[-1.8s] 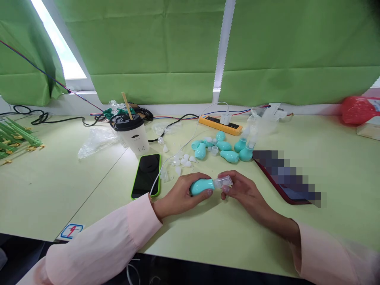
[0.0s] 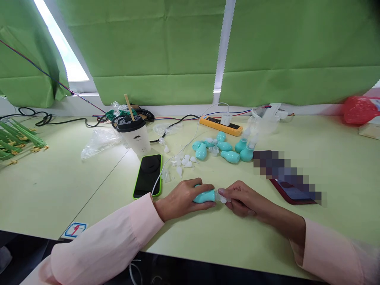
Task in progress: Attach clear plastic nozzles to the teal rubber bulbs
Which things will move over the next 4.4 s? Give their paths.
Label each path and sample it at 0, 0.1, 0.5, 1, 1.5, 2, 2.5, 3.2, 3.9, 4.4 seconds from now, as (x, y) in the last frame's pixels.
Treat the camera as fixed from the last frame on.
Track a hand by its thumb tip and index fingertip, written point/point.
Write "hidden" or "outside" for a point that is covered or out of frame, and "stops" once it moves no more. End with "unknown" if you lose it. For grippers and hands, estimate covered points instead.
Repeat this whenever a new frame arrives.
teal rubber bulb: (204, 196) (204, 197) (205, 198) (206, 196) (207, 196) (212, 192) (219, 197) (230, 196) (235, 197) (235, 202)
clear plastic connector: (221, 196) (221, 197) (222, 198) (222, 197) (225, 194) (230, 183) (226, 181) (218, 188) (216, 190) (216, 192)
translucent nozzle tip: (179, 171) (179, 171) (179, 171) (179, 171) (179, 171) (179, 171) (188, 174) (205, 181) (205, 185) (205, 188)
left hand: (214, 206)/(214, 190) (215, 206)/(214, 190) (214, 207)/(215, 191) (215, 204)/(212, 189) (215, 203)/(214, 189) (216, 205)/(219, 186) (179, 176)/(185, 178) (203, 179)/(202, 176) (207, 191)/(207, 182) (205, 194)/(210, 184)
right hand: (217, 189)/(232, 210) (217, 189)/(232, 209) (218, 191)/(230, 207) (219, 192)/(228, 204) (220, 181)/(226, 208) (217, 194)/(220, 187) (221, 194)/(219, 186) (220, 198)/(219, 192) (222, 197)/(220, 190) (223, 201)/(220, 190)

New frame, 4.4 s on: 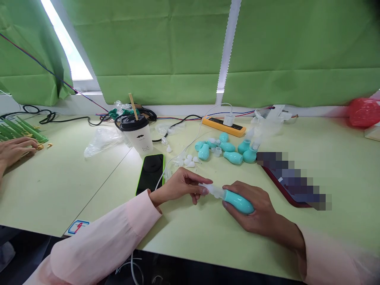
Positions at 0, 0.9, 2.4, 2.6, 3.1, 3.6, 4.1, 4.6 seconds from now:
teal rubber bulb: (239, 203) (235, 200) (291, 132) (289, 128) (261, 144) stops
clear plastic connector: (219, 192) (216, 195) (303, 115) (303, 116) (269, 137) hidden hidden hidden
translucent nozzle tip: (209, 188) (207, 191) (318, 97) (318, 105) (274, 132) hidden hidden hidden
left hand: (209, 194)/(213, 184) (207, 195)/(210, 187) (207, 181)/(215, 176) (208, 181)/(214, 178) (206, 182)/(212, 178) (192, 169)/(197, 162) (180, 169)/(192, 156) (182, 163)/(190, 160)
right hand: (226, 202)/(223, 191) (219, 202)/(220, 198) (285, 138)/(292, 125) (297, 122)/(313, 108) (268, 139)/(268, 125) (264, 144)/(258, 130) (266, 138)/(265, 127) (274, 128)/(280, 120)

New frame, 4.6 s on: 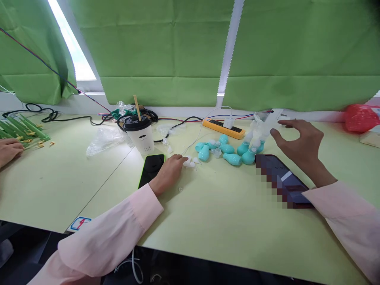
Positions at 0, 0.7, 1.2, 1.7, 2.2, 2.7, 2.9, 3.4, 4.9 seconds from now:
clear plastic connector: hidden (208, 196) (215, 190) (217, 187) (220, 191) (215, 196) (215, 195) (215, 195) (219, 190)
left hand: (183, 164)/(190, 160) (212, 186)/(214, 167) (197, 172)/(204, 164) (195, 172)/(195, 173) (212, 189)/(213, 188) (214, 189)/(215, 191) (215, 190)/(215, 194) (214, 192)/(215, 193) (208, 197)/(227, 184)
right hand: (273, 131)/(278, 123) (209, 206)/(208, 193) (216, 191)/(212, 189) (221, 191)/(218, 190) (218, 197)/(218, 193) (216, 202)/(218, 192) (217, 202)/(216, 192) (218, 201)/(214, 188) (221, 194)/(220, 185)

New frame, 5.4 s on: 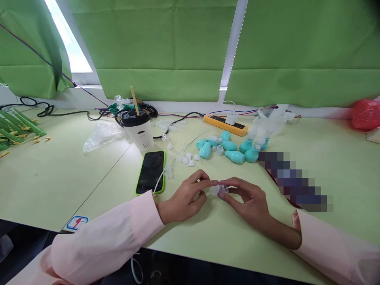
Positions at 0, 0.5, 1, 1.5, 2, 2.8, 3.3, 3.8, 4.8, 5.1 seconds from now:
clear plastic connector: (218, 190) (220, 191) (220, 193) (219, 190) (217, 188) (212, 190) (208, 183) (205, 175) (208, 183) (207, 183)
teal rubber bulb: (235, 157) (235, 157) (235, 157) (235, 157) (235, 157) (235, 157) (234, 157) (233, 158) (231, 184) (230, 184)
left hand: (204, 193)/(224, 184) (205, 197)/(222, 187) (205, 197)/(219, 190) (190, 169)/(192, 159) (211, 191)/(218, 180) (210, 196)/(216, 185) (208, 188)/(211, 178) (207, 182)/(210, 173) (211, 186)/(214, 180) (212, 187)/(208, 182)
right hand: (221, 194)/(219, 185) (221, 196)/(219, 187) (219, 198)/(219, 192) (219, 195)/(223, 191) (218, 195)/(222, 189) (224, 182)/(225, 165) (236, 165)/(232, 156) (235, 168)/(230, 159) (234, 195)/(228, 174) (233, 197)/(227, 176)

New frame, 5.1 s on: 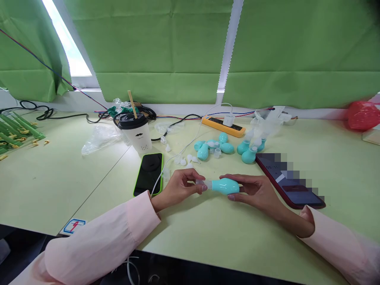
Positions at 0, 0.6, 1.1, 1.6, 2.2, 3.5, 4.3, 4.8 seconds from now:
clear plastic connector: (204, 184) (204, 189) (205, 190) (208, 192) (210, 196) (206, 189) (226, 176) (220, 184)
teal rubber bulb: (226, 186) (225, 190) (225, 190) (226, 192) (227, 195) (226, 194) (229, 191) (236, 194)
left hand: (208, 189)/(205, 184) (208, 194)/(207, 189) (209, 197)/(208, 190) (210, 200)/(211, 196) (210, 203)/(213, 203) (210, 195)/(214, 187) (188, 168)/(191, 157) (197, 176)/(198, 171)
right hand: (229, 199)/(224, 177) (228, 202)/(221, 181) (228, 199)/(220, 181) (228, 191)/(219, 186) (227, 183)/(227, 202) (220, 198)/(215, 188) (228, 187)/(224, 184) (224, 190)/(221, 191)

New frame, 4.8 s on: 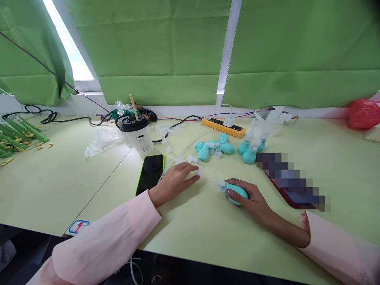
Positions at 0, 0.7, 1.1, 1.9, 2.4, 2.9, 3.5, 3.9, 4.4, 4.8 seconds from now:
clear plastic connector: (221, 184) (217, 193) (217, 196) (217, 193) (247, 158) stops
teal rubber bulb: (236, 194) (236, 197) (235, 200) (234, 201) (244, 169) stops
translucent nozzle tip: (198, 172) (208, 190) (207, 193) (207, 186) (250, 147) (253, 148) stops
left hand: (198, 177)/(199, 171) (206, 194)/(209, 191) (208, 197)/(211, 195) (207, 190)/(211, 184) (199, 175)/(203, 170) (186, 167)/(192, 158) (180, 166)/(185, 161) (180, 167)/(186, 159) (199, 165)/(199, 153) (203, 159)/(208, 152)
right hand: (225, 190)/(222, 191) (224, 200)/(220, 190) (224, 202)/(218, 192) (221, 202)/(216, 197) (244, 164)/(247, 160) (244, 159)/(248, 144) (250, 158)/(256, 139) (247, 164)/(254, 152) (223, 193)/(219, 187) (224, 193)/(220, 187)

